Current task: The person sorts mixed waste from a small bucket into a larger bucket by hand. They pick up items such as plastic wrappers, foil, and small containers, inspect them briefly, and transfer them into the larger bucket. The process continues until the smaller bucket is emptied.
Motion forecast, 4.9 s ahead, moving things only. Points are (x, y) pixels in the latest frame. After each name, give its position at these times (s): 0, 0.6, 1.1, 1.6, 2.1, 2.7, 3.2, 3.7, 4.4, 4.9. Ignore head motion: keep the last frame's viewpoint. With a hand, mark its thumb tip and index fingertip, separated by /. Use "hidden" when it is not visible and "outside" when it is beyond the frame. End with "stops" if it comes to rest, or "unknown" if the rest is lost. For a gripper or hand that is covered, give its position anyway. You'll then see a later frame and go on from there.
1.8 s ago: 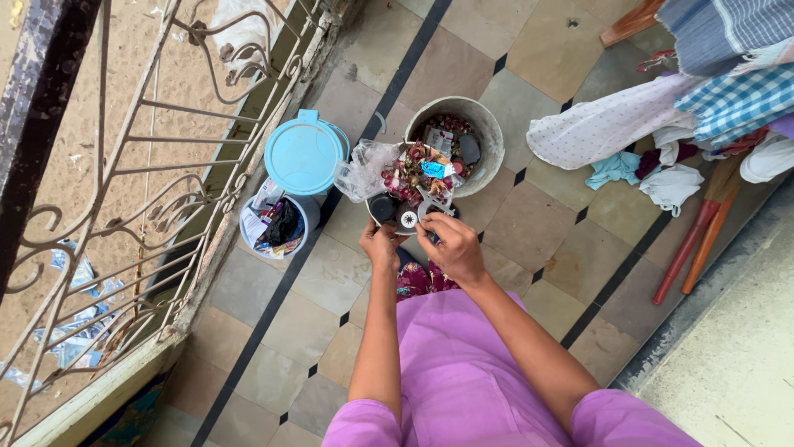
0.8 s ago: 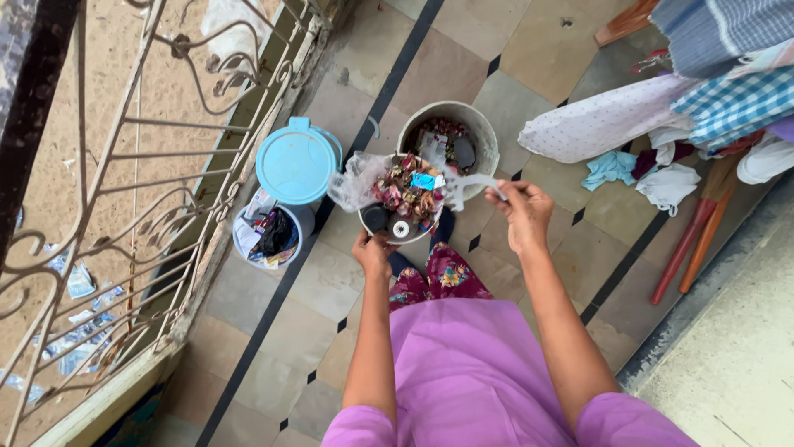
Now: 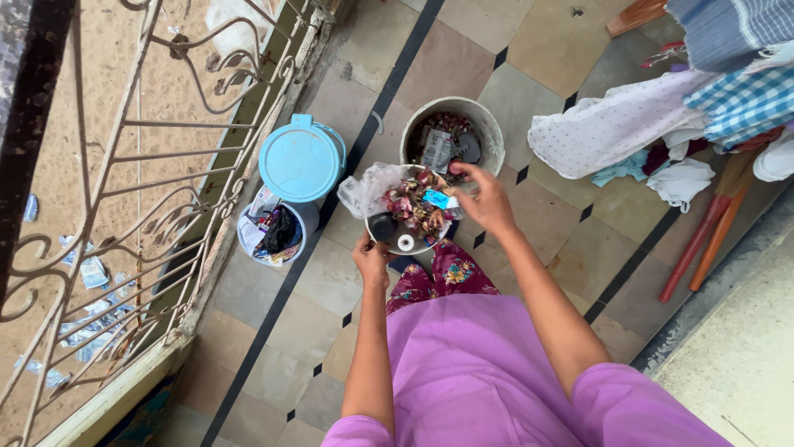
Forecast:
small white bucket: (408, 211) (414, 212) (415, 211) (413, 209) (409, 212) (414, 210) (417, 212) (423, 222) (409, 206) (408, 206)
left hand: (383, 243)/(374, 224) (393, 240)/(382, 216) (393, 239)/(382, 217) (391, 237)/(379, 216) (386, 240)/(374, 221) (394, 239)/(381, 219) (395, 243)/(383, 224) (400, 251)/(389, 235) (390, 237)/(376, 221) (392, 234)/(376, 216)
right hand: (453, 193)/(457, 167) (419, 199)/(428, 171) (438, 189)/(441, 182) (486, 162)/(487, 159) (488, 149)/(489, 144) (424, 198)/(431, 174) (438, 190)/(441, 182) (481, 181)/(477, 179) (479, 142)/(478, 139) (410, 203)/(407, 190)

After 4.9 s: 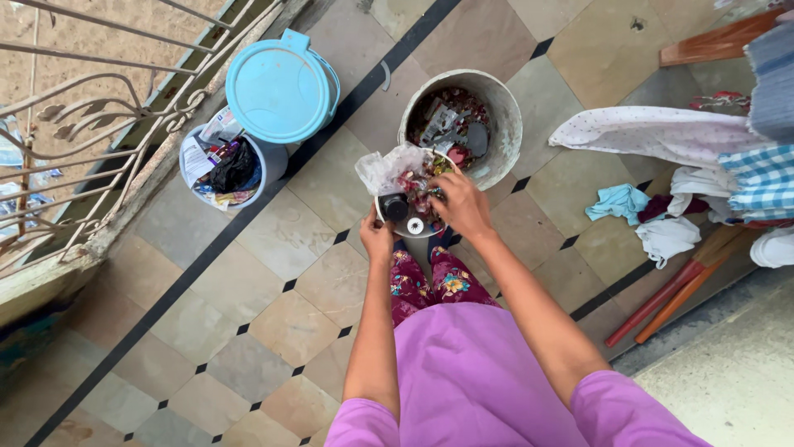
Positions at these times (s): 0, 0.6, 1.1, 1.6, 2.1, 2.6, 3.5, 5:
right hand: (431, 199)/(431, 183) (429, 201)/(428, 191) (459, 183)/(463, 175) (497, 131)/(504, 124) (421, 195)/(418, 174) (421, 197)/(410, 177) (485, 140)/(490, 130) (443, 178)/(445, 154)

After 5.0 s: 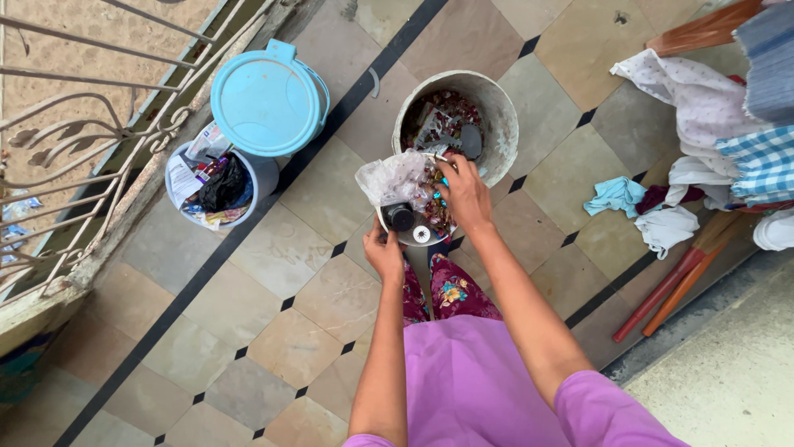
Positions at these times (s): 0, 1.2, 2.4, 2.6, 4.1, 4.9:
right hand: (438, 188)/(438, 164) (489, 136)/(497, 123) (432, 220)/(427, 207) (439, 210)/(436, 196) (430, 212)/(434, 186) (432, 199)/(429, 184)

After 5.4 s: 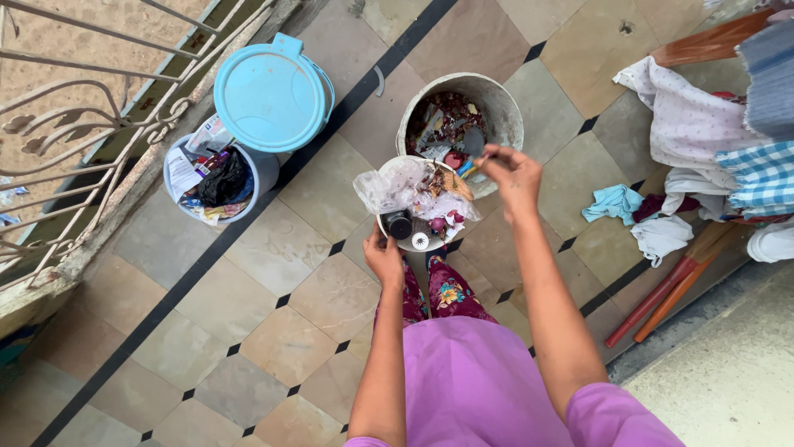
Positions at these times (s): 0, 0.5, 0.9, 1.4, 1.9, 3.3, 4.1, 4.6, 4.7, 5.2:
dark bottle with red label: (397, 225) (397, 225) (397, 225) (397, 225) (397, 225) (397, 225) (412, 224) (475, 215) (508, 185) (453, 137)
right hand: (483, 161)/(487, 148) (481, 159)/(480, 149) (431, 193)/(445, 159) (428, 192)/(445, 151) (434, 195)/(458, 161) (467, 160)/(469, 154) (417, 245)/(419, 221) (534, 226)/(548, 199) (563, 208)/(584, 186) (528, 148)/(542, 129)

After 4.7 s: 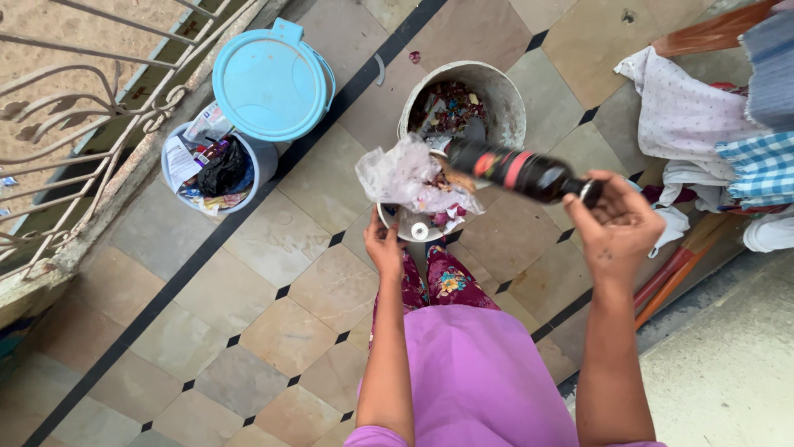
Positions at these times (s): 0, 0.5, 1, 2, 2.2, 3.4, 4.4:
dark bottle with red label: (515, 171) (459, 124) stops
clear bottle with yellow label and white cap: (419, 230) (419, 230) (419, 230) (437, 231) (460, 232) (434, 119) (434, 119)
crumpled clear plastic bag: (398, 171) (398, 171) (398, 171) (398, 171) (398, 171) (398, 171) (386, 203)
right hand: (569, 195)/(590, 173) (531, 135)/(545, 117) (422, 245)/(425, 219) (466, 250)/(470, 227) (504, 240)/(508, 218) (467, 202)/(471, 194) (436, 207)/(427, 203)

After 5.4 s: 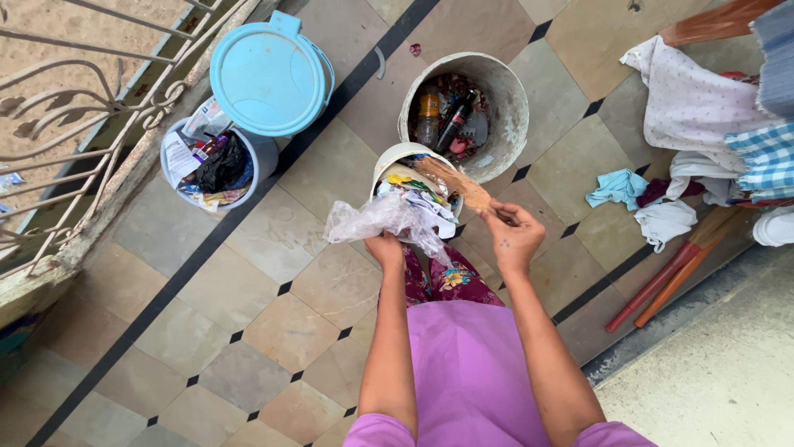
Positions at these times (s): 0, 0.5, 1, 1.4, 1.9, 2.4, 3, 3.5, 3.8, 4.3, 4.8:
brown cardboard piece: (457, 184) (490, 199) (518, 173) (578, 130) (690, 60) (445, 107) stops
right hand: (482, 208)/(491, 204) (523, 224)/(532, 216) (560, 192)/(567, 182) (610, 152)/(622, 148) (696, 105)/(709, 103) (487, 162)/(484, 141) (570, 102)/(563, 99) (593, 82)/(591, 72) (589, 98)/(592, 87) (524, 142)/(531, 115) (428, 215)/(433, 203)

